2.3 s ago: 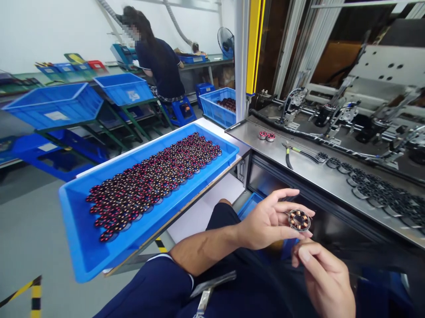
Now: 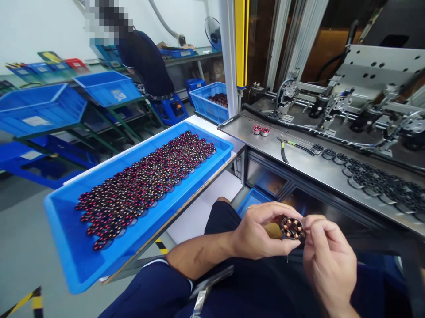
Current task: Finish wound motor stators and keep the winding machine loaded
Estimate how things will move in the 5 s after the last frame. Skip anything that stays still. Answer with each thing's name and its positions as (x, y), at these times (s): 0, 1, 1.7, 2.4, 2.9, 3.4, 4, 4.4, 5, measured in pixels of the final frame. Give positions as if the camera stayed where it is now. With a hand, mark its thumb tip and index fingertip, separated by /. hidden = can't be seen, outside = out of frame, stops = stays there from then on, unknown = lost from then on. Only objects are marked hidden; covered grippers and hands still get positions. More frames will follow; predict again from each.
copper-wound stator: (292, 229) (293, 232) (298, 236) (310, 241) (311, 236) (313, 227) (313, 233) (313, 244) (319, 243)
left hand: (303, 248)/(302, 221) (300, 261)/(305, 228) (307, 264)/(312, 227) (323, 286)/(320, 233) (327, 280)/(312, 215) (303, 236)/(319, 227) (306, 244)/(311, 230) (305, 261)/(304, 224) (319, 254)/(314, 236)
right hand: (313, 227)/(311, 229) (312, 247)/(313, 238) (311, 252)/(322, 243) (324, 250)/(323, 258) (322, 241)/(323, 244) (327, 240)/(328, 244) (333, 247)/(329, 248) (333, 247)/(330, 252) (330, 259)/(342, 246)

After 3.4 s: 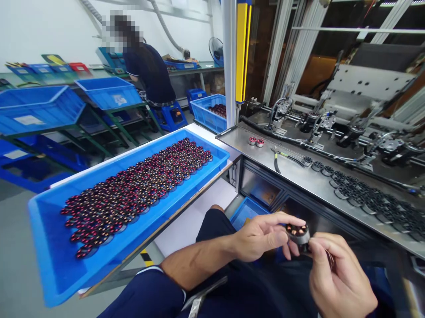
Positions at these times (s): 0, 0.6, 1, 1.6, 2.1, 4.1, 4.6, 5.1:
copper-wound stator: (298, 232) (298, 238) (297, 247) (303, 247) (300, 245) (292, 229) (298, 229) (302, 237)
left hand: (288, 240)/(303, 232) (291, 247)/(297, 235) (288, 261)/(290, 229) (301, 256)/(299, 241) (306, 281)/(296, 233) (282, 240)/(284, 210) (297, 265)/(306, 223) (297, 231)/(318, 252)
right hand: (311, 244)/(311, 248) (315, 251)/(311, 251) (315, 250)/(311, 254) (313, 262)/(321, 248) (311, 250)/(311, 256) unknown

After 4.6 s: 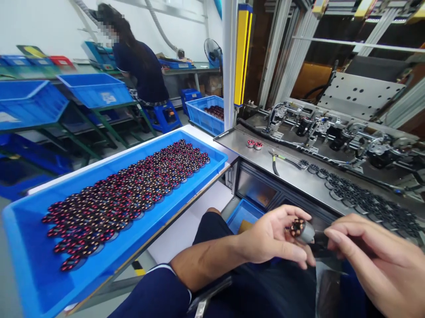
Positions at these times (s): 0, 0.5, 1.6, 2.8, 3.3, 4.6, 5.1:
copper-wound stator: (303, 231) (306, 239) (306, 227) (307, 243) (307, 247) (279, 230) (248, 201)
left hand: (305, 267)/(309, 225) (302, 234)/(321, 253) (302, 240)/(297, 222) (318, 268)/(317, 236) (310, 261)/(328, 240) (283, 248)/(289, 223) (252, 207)/(254, 196)

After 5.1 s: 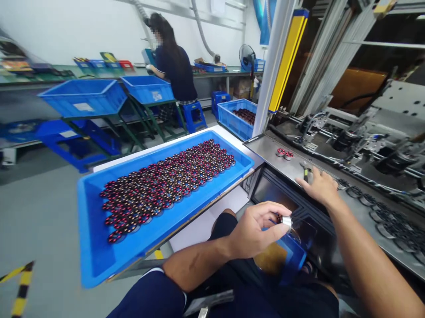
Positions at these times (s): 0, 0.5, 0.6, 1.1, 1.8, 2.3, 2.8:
copper-wound stator: (284, 221) (286, 225) (289, 224) (325, 254) (326, 257) (326, 263) (326, 267)
green-and-black wire cutters: (306, 172) (333, 182) (343, 198) (332, 300) (337, 304) (333, 302) (335, 300)
left hand: (290, 230)/(291, 217) (294, 232)/(293, 220) (298, 235)/(295, 219) (339, 279)/(332, 247) (340, 283)/(333, 251) (335, 274)/(335, 262) (334, 280)/(338, 268)
right hand: (298, 177)/(310, 169) (343, 183)/(328, 182) (346, 207)/(328, 197) (321, 317)/(329, 287) (328, 316)/(333, 288) (323, 311)/(338, 287) (325, 309)/(339, 284)

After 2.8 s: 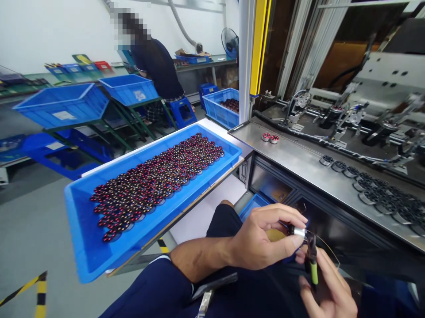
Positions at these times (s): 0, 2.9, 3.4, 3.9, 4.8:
copper-wound stator: (297, 232) (294, 226) (229, 206) (225, 156) hidden
green-and-black wire cutters: (313, 263) hidden (303, 156) (293, 151) (292, 151)
left hand: (303, 243)/(308, 232) (291, 239)/(301, 228) (229, 217)/(226, 191) (227, 156)/(226, 151) (260, 128)/(259, 124)

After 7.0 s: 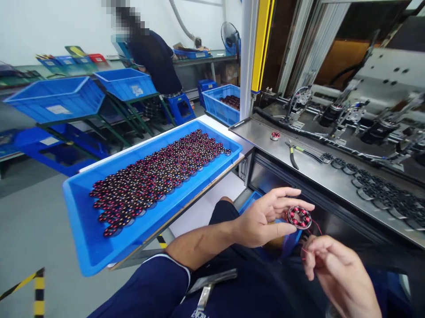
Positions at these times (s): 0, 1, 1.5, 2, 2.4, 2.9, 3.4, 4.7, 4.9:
red-wound stator: (299, 217) (299, 228) (295, 225) (296, 232) (298, 235) (296, 233) (295, 232) (309, 241) (309, 241)
left hand: (298, 235)/(302, 196) (311, 248)/(310, 218) (308, 247)/(309, 218) (306, 248)/(307, 223) (305, 251)/(311, 228) (308, 253)/(309, 225) (301, 252)/(309, 230) (322, 283)/(323, 239) (322, 272)/(324, 232)
right hand: (322, 254)/(308, 255) (306, 246)/(307, 246) (312, 238)/(311, 247) (316, 236)/(311, 238) (318, 230)/(315, 237) (313, 243)/(315, 244) (313, 247)/(314, 241) (317, 260)/(325, 258) (327, 255)/(324, 251)

